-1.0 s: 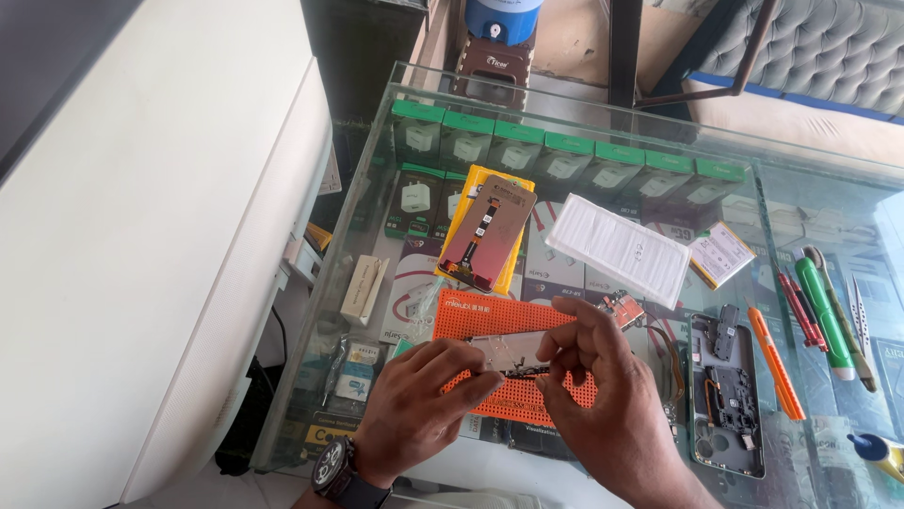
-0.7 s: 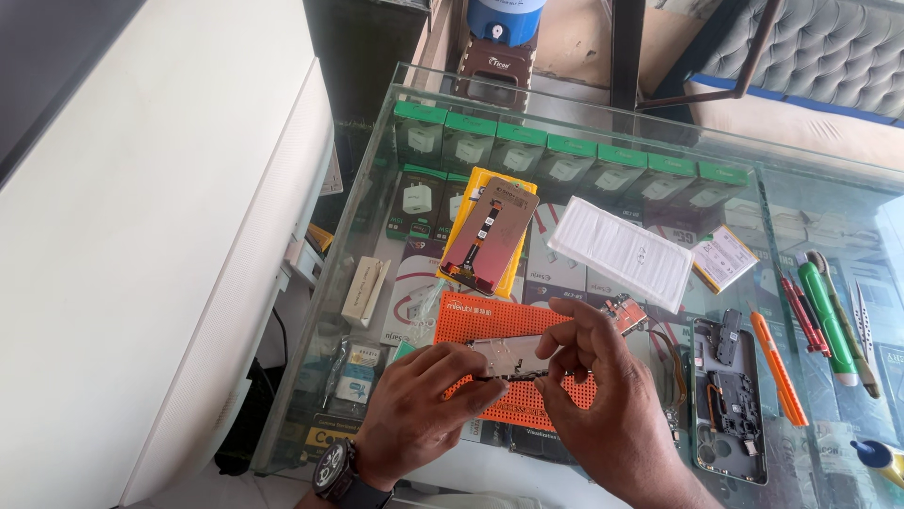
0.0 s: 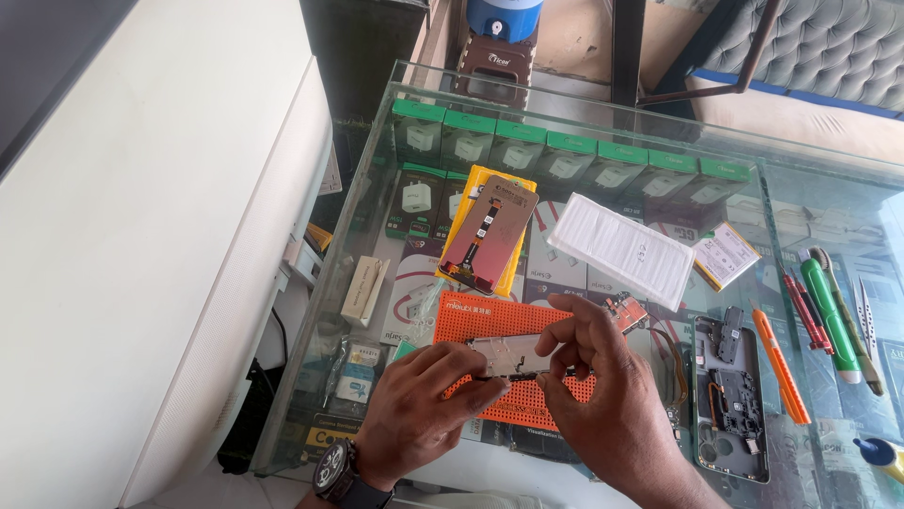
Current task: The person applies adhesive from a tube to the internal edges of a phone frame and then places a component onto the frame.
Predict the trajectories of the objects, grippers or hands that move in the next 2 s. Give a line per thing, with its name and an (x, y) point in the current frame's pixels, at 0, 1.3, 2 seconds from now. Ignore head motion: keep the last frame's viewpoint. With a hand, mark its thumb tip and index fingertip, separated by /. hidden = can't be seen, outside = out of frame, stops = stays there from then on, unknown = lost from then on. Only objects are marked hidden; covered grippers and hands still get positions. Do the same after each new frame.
right hand: (547, 384)/(551, 296) (543, 381)/(543, 295) (541, 384)/(527, 295)

